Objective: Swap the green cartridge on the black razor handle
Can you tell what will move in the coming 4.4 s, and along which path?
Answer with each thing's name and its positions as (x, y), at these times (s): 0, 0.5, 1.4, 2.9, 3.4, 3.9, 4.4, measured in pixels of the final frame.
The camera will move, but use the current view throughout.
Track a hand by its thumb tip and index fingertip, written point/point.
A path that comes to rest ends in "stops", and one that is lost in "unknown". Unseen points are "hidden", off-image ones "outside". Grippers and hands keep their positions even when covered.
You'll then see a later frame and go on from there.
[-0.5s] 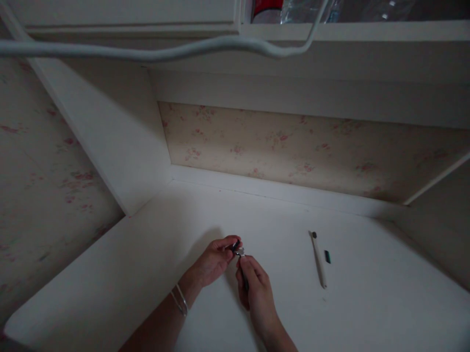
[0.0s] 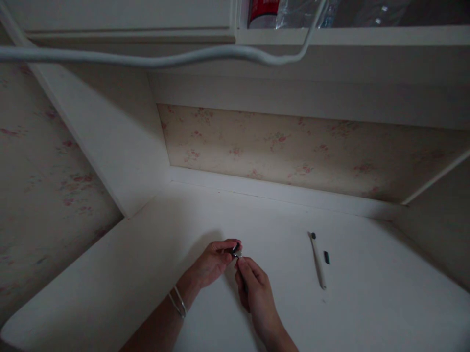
black razor handle: (243, 280) (245, 281) (248, 284) (246, 275) (244, 281) (303, 256) (305, 255)
green razor cartridge: (235, 250) (234, 251) (234, 257) (240, 244) (246, 250) (303, 234) (299, 234)
left hand: (231, 259)/(233, 244) (230, 262)/(233, 247) (229, 263)/(236, 254) (237, 249)/(240, 249) (242, 255)/(244, 246) (243, 260)/(245, 254) (242, 259)/(244, 253)
right hand: (240, 258)/(238, 274) (240, 258)/(236, 273) (240, 260)/(235, 273) (244, 255)/(234, 254) (242, 271)/(242, 259) (300, 253)/(301, 255) (301, 250)/(308, 251)

